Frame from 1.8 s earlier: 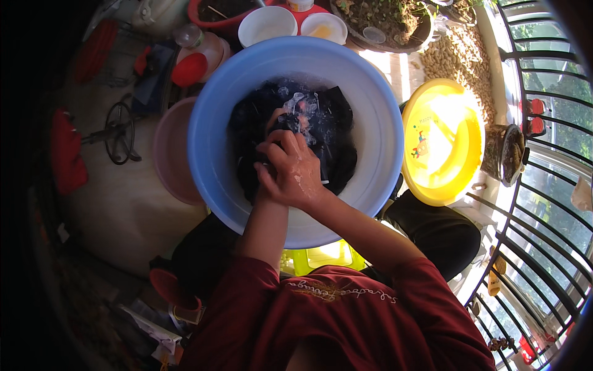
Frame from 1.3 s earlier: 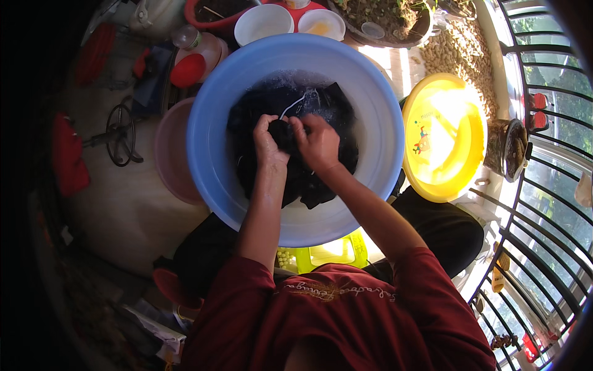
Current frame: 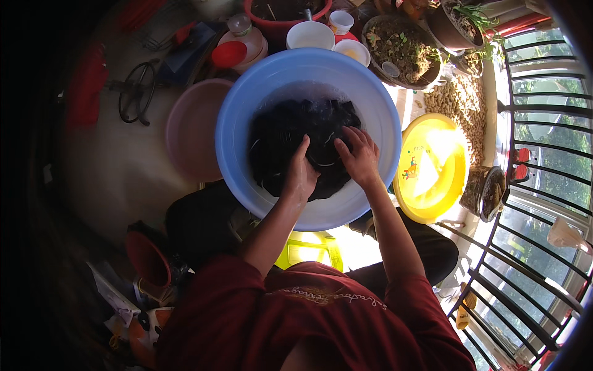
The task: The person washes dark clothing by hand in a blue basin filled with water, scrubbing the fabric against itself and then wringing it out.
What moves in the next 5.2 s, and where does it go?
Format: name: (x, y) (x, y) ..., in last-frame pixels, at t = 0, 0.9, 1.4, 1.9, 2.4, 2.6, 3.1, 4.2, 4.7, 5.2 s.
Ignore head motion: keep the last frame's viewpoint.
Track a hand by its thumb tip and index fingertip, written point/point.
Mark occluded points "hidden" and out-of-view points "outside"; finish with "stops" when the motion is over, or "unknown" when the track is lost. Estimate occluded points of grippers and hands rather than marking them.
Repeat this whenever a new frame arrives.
dark garment with white piping: (304, 144) (320, 155) (342, 138) (312, 148) (304, 146) (303, 149) (314, 163) (314, 142) (318, 166) (309, 145)
left hand: (307, 139)/(324, 140) (295, 128)/(298, 122) (316, 148)/(323, 150) (273, 107)/(299, 100) (276, 166)/(271, 148) (272, 159)/(271, 142) (327, 133)/(327, 116) (225, 148)/(229, 148) (305, 117)/(311, 113) (278, 140)/(307, 164)
right hand: (332, 146)/(345, 130) (354, 140)/(344, 130) (406, 104)/(369, 98) (345, 157)/(338, 124) (315, 206)/(302, 180) (333, 177)/(330, 152) (327, 148)/(332, 110) (432, 108)/(432, 95) (350, 136)/(343, 103) (346, 137)/(343, 126)

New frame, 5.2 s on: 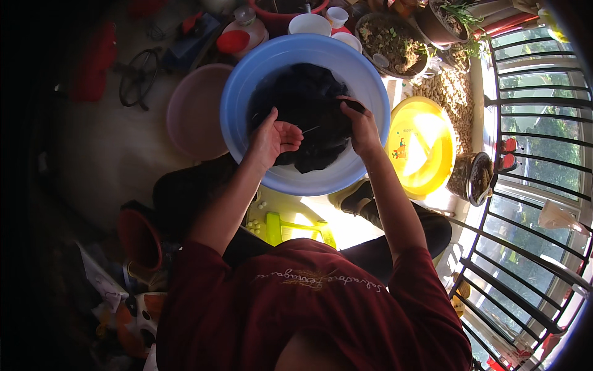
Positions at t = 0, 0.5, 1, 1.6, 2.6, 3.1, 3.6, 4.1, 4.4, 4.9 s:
dark garment with white piping: (306, 113) (297, 112) (294, 109) (287, 105) (291, 104) (291, 102) (293, 110) stops
left hand: (277, 109)/(303, 132) (269, 79)/(302, 74) (286, 108)/(302, 111) (274, 108)/(300, 96) (287, 112)/(313, 108) (292, 109)/(317, 105) (291, 102)/(316, 101) (311, 114)/(320, 104) (311, 114)/(322, 101) (299, 106)/(318, 98)
right hand: (339, 105)/(336, 97) (345, 98)/(322, 96) (312, 127)/(319, 121) (316, 136)/(311, 134) (302, 54)/(302, 55) (306, 25)/(304, 28) (335, 93)/(332, 92) (339, 105)/(332, 96) (340, 103)/(338, 96) (345, 105)/(342, 97)

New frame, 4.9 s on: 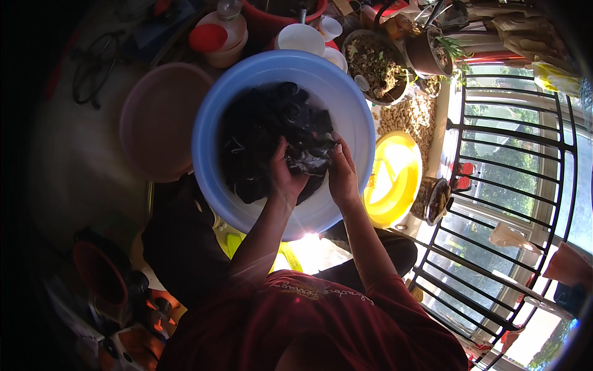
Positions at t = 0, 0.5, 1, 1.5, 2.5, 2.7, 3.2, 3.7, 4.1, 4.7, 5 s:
dark garment with white piping: (276, 139) (275, 137) (284, 135) (282, 135) (284, 133) (283, 134) (289, 137) (271, 135) (289, 130) (279, 138) (270, 137)
left hand: (281, 136)/(302, 129) (278, 141)/(294, 135) (268, 139)/(289, 136) (263, 132)/(287, 130) (282, 125)/(293, 124) (280, 128)/(291, 127) (277, 125)/(292, 123) (277, 130)/(264, 139) (265, 122)/(284, 119) (285, 127)/(290, 125) (274, 129)/(264, 132)
right hand: (336, 147)/(331, 134) (295, 142)/(295, 126) (280, 166)/(283, 145) (295, 143)/(290, 136) (302, 123)/(300, 121) (300, 123)/(303, 112) (306, 122)/(306, 110) (298, 135)/(298, 137) (265, 155)/(279, 147) (308, 124)/(301, 136) (296, 131)/(301, 136)

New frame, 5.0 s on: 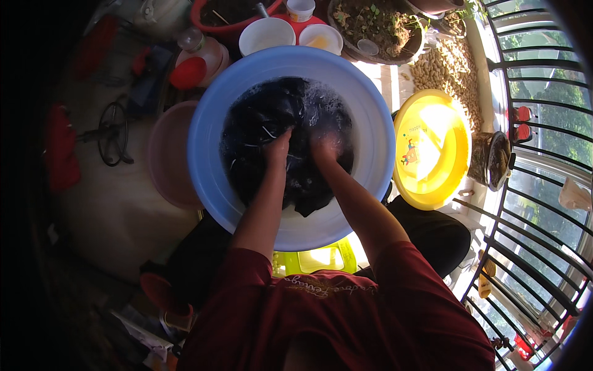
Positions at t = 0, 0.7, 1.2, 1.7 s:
left hand: (288, 129)/(282, 134) (267, 136)/(282, 136) (293, 129)/(289, 136) (277, 131)/(292, 132)
right hand: (310, 125)/(320, 127) (280, 133)/(291, 135) (307, 139)/(315, 135) (289, 142)/(297, 137)

